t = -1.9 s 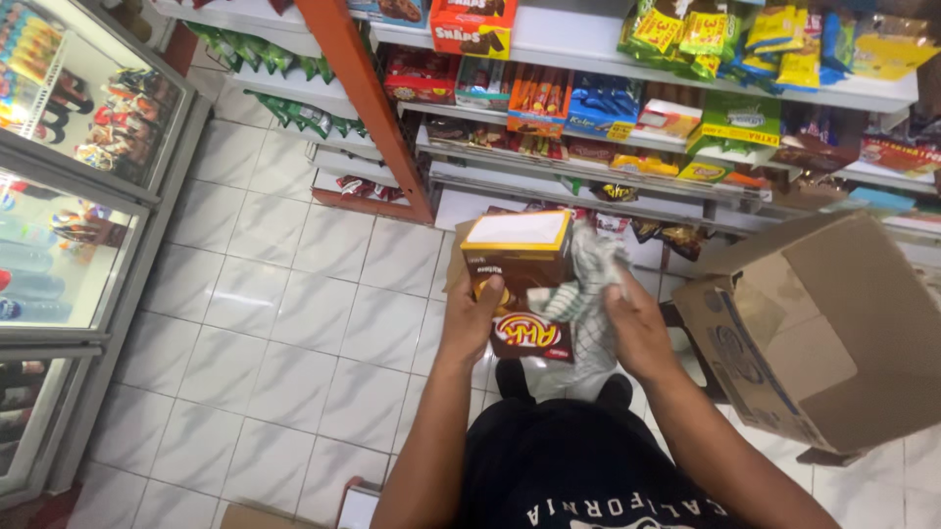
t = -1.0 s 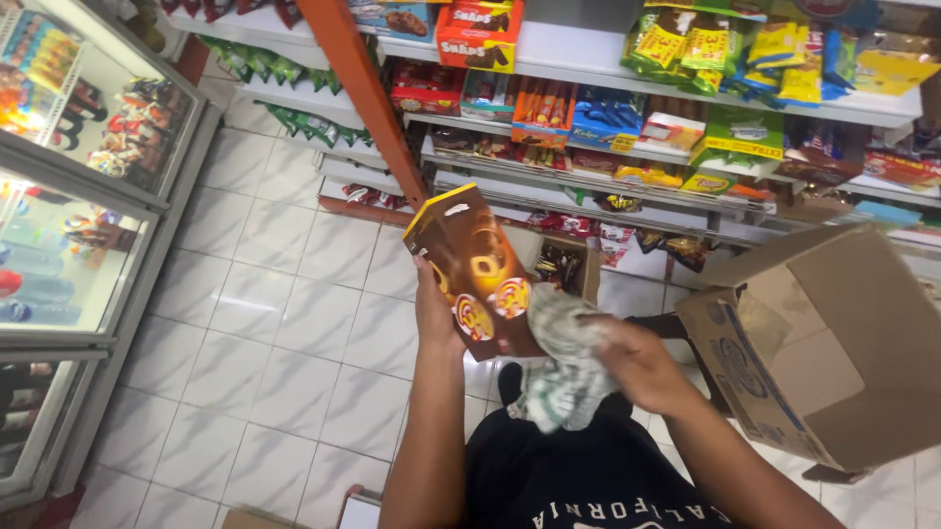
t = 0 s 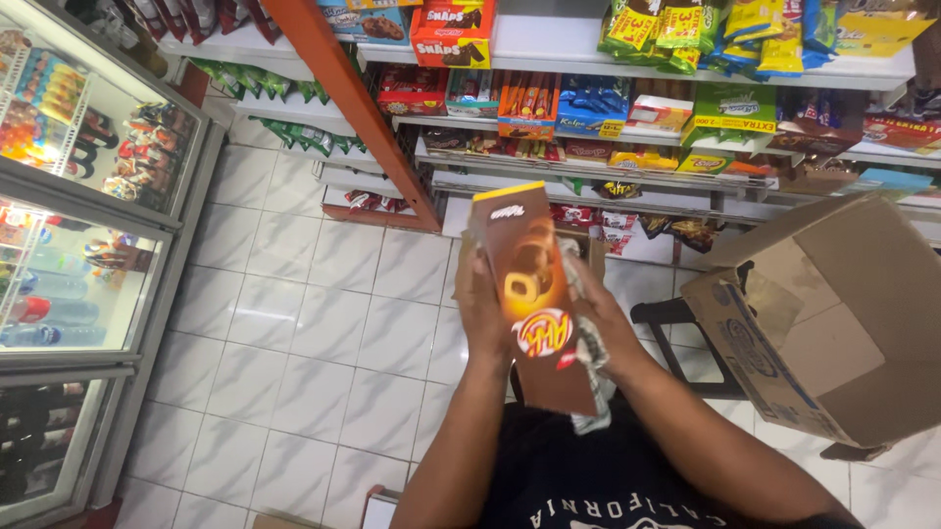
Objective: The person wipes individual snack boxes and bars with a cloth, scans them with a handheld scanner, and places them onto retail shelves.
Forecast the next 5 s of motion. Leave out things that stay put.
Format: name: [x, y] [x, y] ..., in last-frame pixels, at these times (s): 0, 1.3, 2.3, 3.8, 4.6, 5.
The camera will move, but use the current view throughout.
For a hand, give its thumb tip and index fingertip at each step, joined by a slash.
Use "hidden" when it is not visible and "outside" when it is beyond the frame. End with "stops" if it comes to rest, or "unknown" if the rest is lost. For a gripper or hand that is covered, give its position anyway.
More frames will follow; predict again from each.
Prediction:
brown Ahh snack box: [532, 294] [532, 296] [473, 258] [597, 323] [678, 112] outside
green and white checked cloth: [590, 353] [588, 213] [583, 288] [672, 301] [688, 290] [800, 148]
left hand: [477, 264]/[487, 233] [515, 280]/[499, 243] [439, 258]/[453, 243] [545, 346]/[563, 282] [626, 159]/[608, 121] [740, 50]/outside
right hand: [566, 289]/[561, 251] [558, 274]/[555, 236] [577, 321]/[573, 295] [636, 265]/[636, 246] [725, 227]/[726, 195] [845, 83]/[854, 55]

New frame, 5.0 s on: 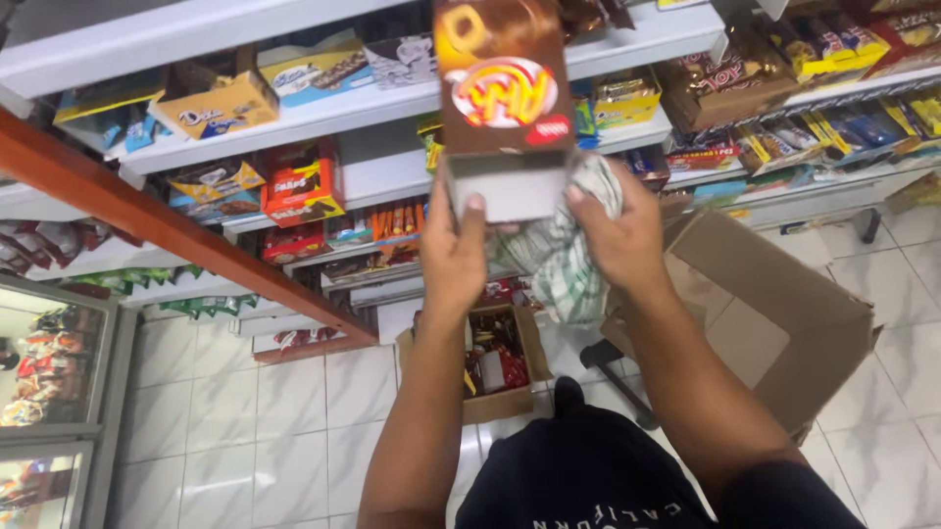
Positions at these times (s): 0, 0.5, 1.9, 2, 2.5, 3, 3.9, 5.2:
brown Ahh snack box: [503, 103] outside outside outside hidden hidden hidden hidden
green and white checked cloth: [566, 247] [598, 195] [589, 65] [591, 64] [666, 262] [624, 404] [718, 424] [714, 396]
left hand: [477, 199]/[457, 156] outside outside outside outside [617, 370]/[621, 361] [595, 401]/[597, 401] [509, 418]/[518, 420]
right hand: [572, 194]/[572, 169] [611, 139]/[607, 119] [561, 4]/outside [569, 3]/outside [716, 195]/[695, 185] [621, 341]/[614, 326] [770, 396]/[767, 388] [539, 402]/[547, 407]

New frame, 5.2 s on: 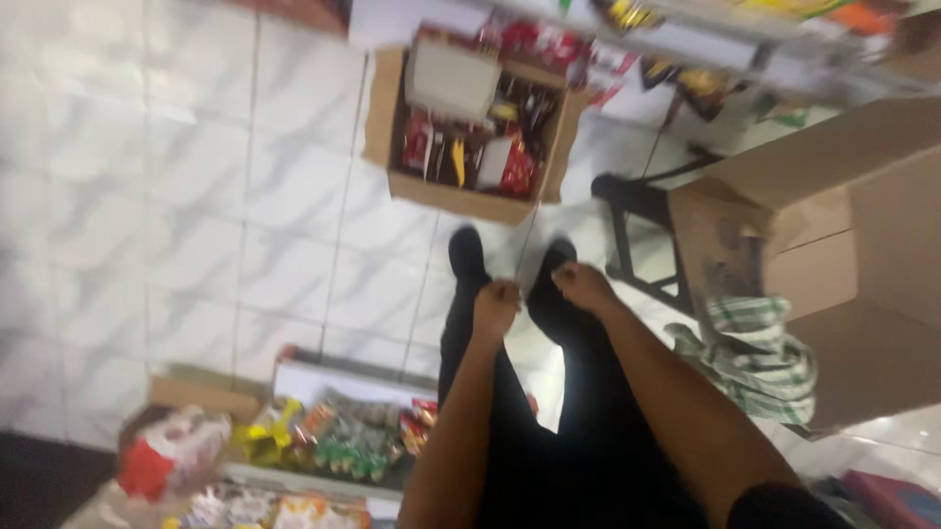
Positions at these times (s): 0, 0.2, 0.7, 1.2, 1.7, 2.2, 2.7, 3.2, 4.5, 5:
brown and yellow wafer bar: hidden hidden hidden [541, 241] [626, 304] [603, 320] [562, 194] [543, 159] hidden hidden
brown snack bar with orange ends: hidden hidden hidden hidden hidden hidden hidden hidden [514, 165] [549, 188]
left hand: [512, 285]/[520, 288] [511, 258]/[515, 263] [520, 234]/[526, 241] [533, 279]/[542, 283] [635, 338]/[638, 329] [600, 334]/[611, 335] [540, 274]/[558, 276] [556, 250]/[569, 262] [556, 260]/[562, 271] [536, 267]/[524, 261]
right hand: [552, 273]/[556, 277] [544, 206]/[555, 207] [551, 162]/[554, 147] [568, 278]/[578, 263] [725, 367]/[727, 347] [690, 360]/[690, 344] [565, 218]/[566, 226] [547, 144]/[552, 136] [521, 156]/[517, 134] [561, 207]/[573, 187]

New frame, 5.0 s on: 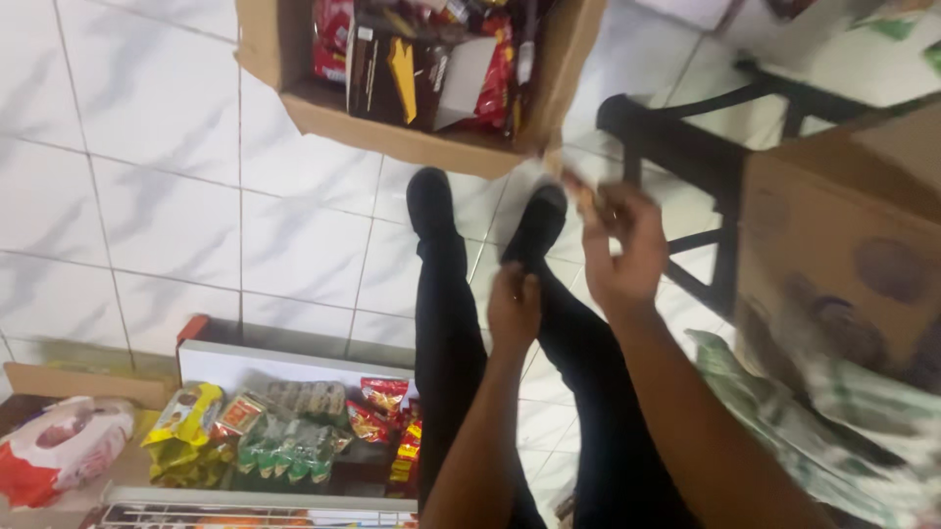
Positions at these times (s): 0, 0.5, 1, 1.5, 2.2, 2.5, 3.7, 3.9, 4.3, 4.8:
green and white checked cloth: [823, 426] [823, 426] [776, 425] outside outside outside outside outside outside outside
brown snack bar with orange ends: [576, 188] [660, 432] [769, 462] outside outside outside outside outside outside outside
left hand: [533, 273]/[515, 260] [655, 469]/[629, 443] [761, 510]/[728, 481] outside outside outside outside outside outside unknown
right hand: [593, 220]/[615, 191] [737, 452]/[753, 417] [807, 444]/[808, 416] outside outside outside outside outside outside outside

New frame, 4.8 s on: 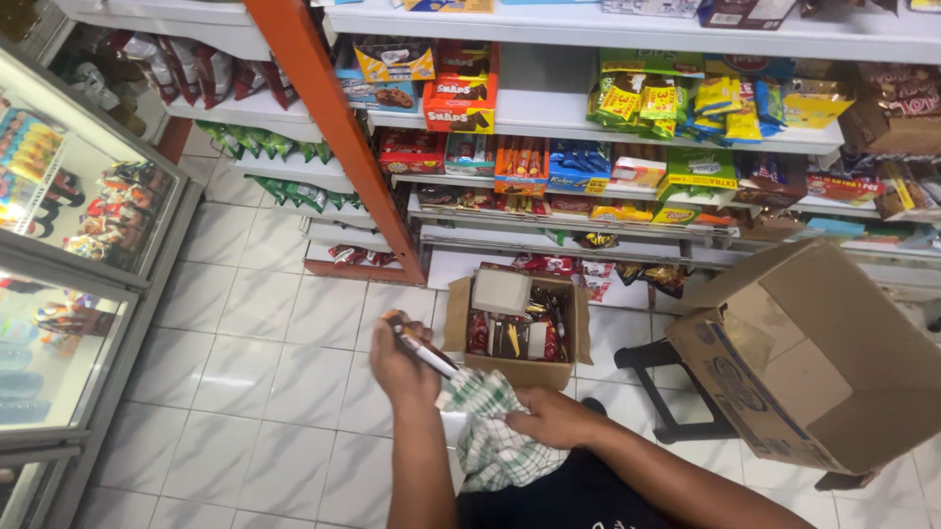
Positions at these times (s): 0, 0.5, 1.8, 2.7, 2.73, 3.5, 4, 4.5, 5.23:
green and white checked cloth: [496, 429] [530, 379] [548, 362] [635, 346] [624, 352] [534, 387] [556, 363] [663, 328] [746, 406]
brown snack bar with orange ends: [423, 348] [436, 347] [469, 362] [552, 360] [560, 370] [466, 333] [483, 355] [599, 379] [702, 316]
left hand: [378, 321]/[395, 314] [377, 332]/[408, 310] [462, 333]/[473, 316] [562, 347]/[565, 339] [558, 344]/[564, 336] [466, 326]/[475, 319] [466, 321]/[496, 330] [614, 356]/[619, 376] [716, 327]/[719, 343]
right hand: [509, 418]/[495, 409] [549, 351]/[539, 366] [546, 355]/[540, 363] [664, 317]/[641, 325] [642, 326]/[627, 339] [507, 395]/[504, 380] [560, 353]/[557, 353] [681, 294]/[682, 291] [743, 403]/[725, 387]

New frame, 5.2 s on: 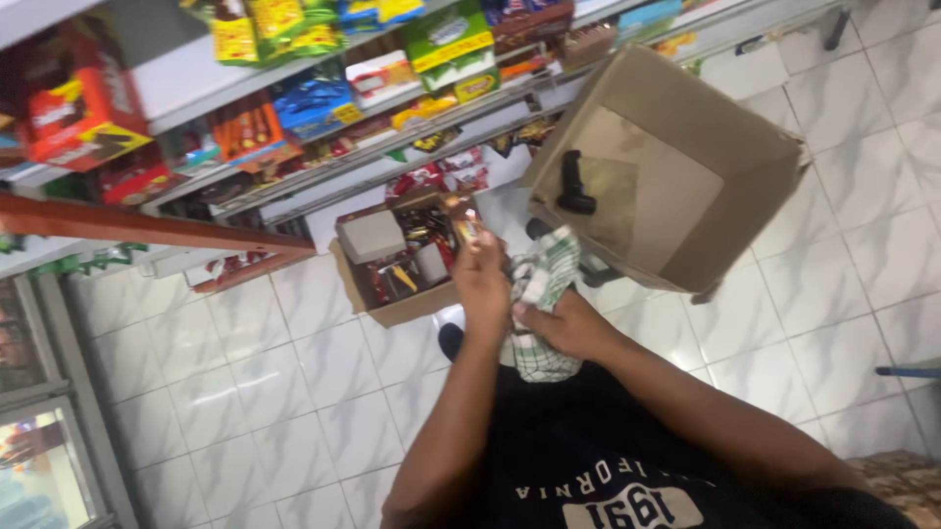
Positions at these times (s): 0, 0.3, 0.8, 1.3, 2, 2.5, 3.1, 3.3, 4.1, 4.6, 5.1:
green and white checked cloth: [544, 301] [604, 322] [659, 283] stops
brown snack bar with orange ends: [469, 232] [492, 249] [531, 256] [539, 266] [551, 263] [547, 227] [567, 236] [574, 270] [525, 288] [519, 280] [512, 243]
black handheld barcode scanner: [573, 185] [573, 185] [573, 185] [573, 185] [573, 169] [634, 198] [693, 262] [648, 312] [557, 289] [624, 223] [619, 248]
left hand: [484, 239]/[498, 251] [469, 218]/[481, 214] [506, 228]/[518, 228] [509, 240]/[517, 235] [517, 238]/[528, 237] [510, 215]/[510, 210] [555, 202]/[554, 206] [564, 208]/[582, 221] [537, 248]/[540, 260] [501, 244]/[503, 246] [476, 227]/[466, 215]
right hand: [523, 313]/[515, 295] [598, 316]/[595, 313] [642, 229]/[648, 230] [600, 190]/[606, 203] [581, 193]/[591, 174] [638, 197]/[650, 194] [748, 201]/[698, 228] [710, 260]/[638, 293] [566, 317]/[575, 278] [626, 239]/[626, 232] [597, 226]/[601, 220]

